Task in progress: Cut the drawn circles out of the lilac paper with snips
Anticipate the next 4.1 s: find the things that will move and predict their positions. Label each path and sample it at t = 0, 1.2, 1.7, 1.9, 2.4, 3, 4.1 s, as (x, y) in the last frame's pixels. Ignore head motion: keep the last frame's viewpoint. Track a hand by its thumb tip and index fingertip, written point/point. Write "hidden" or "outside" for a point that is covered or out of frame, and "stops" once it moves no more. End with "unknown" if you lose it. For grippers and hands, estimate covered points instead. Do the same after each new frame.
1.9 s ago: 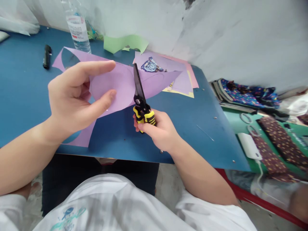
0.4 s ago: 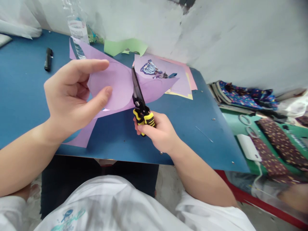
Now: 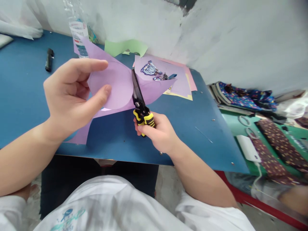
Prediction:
lilac paper circle: (112, 85) (113, 85) (118, 91) stops
lilac paper sheet with cut-outs: (84, 132) (98, 119) (98, 126) (98, 126) (97, 126) (98, 125) (102, 123)
left hand: (119, 97)/(107, 63) (117, 98)/(111, 71) (122, 104)/(124, 82) (120, 105)/(124, 82) (117, 105)/(122, 82) (119, 104)/(121, 78) (118, 100)/(117, 89)

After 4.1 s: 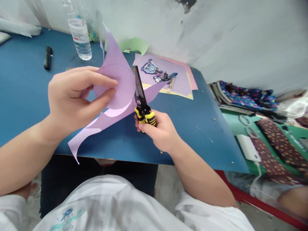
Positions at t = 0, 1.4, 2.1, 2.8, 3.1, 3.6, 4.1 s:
left hand: (118, 99)/(117, 87) (115, 92)/(111, 70) (113, 90)/(109, 69) (117, 108)/(109, 69) (118, 104)/(114, 74) (121, 107)/(121, 79) (118, 102)/(118, 79)

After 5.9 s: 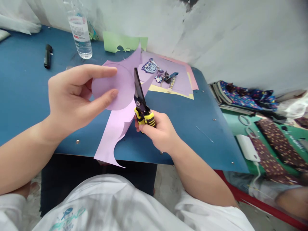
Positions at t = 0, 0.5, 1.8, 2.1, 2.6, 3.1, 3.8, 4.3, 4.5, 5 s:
lilac paper circle: (115, 85) (118, 90) (119, 90) (119, 90) (117, 88) (114, 87) (115, 91) (115, 91) (115, 91) (113, 88)
lilac paper sheet with cut-outs: (116, 126) (110, 126) stops
left hand: (122, 94)/(119, 71) (117, 99)/(125, 87) (112, 97)/(120, 85) (111, 97)/(120, 84) (112, 97)/(118, 84) (114, 97)/(117, 82) (117, 98)/(123, 87) (116, 99)/(122, 87) (117, 98)/(121, 86) (118, 99)/(121, 84)

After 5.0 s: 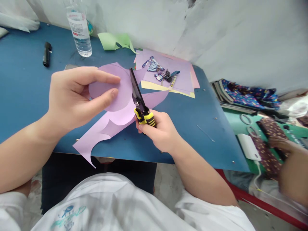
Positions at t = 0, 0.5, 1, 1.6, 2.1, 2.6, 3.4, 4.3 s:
left hand: (117, 98)/(121, 82) (131, 95)/(128, 69) (115, 96)/(121, 83) (114, 97)/(122, 84) (119, 95)/(121, 85) (118, 97)/(121, 84) (153, 102)/(145, 70) (114, 96)/(121, 84)
right hand: (140, 126)/(145, 127) (140, 126)/(145, 127) (138, 127)/(140, 126) stops

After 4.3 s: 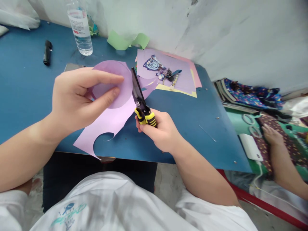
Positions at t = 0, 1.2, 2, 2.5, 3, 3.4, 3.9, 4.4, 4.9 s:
left hand: (115, 95)/(123, 83) (119, 98)/(126, 90) (122, 96)/(125, 88) (118, 99)/(125, 87) (113, 95)/(123, 86) (113, 96)/(121, 84) (111, 95)/(121, 82) (117, 93)/(122, 84) (115, 96)/(124, 88)

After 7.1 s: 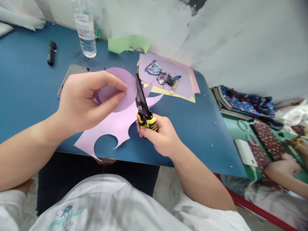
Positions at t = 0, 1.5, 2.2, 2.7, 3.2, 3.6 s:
left hand: (117, 97)/(125, 93) (119, 100)/(126, 90) (120, 104)/(129, 98) (121, 103)/(130, 100) (119, 100)/(127, 95) (117, 101)/(127, 96)

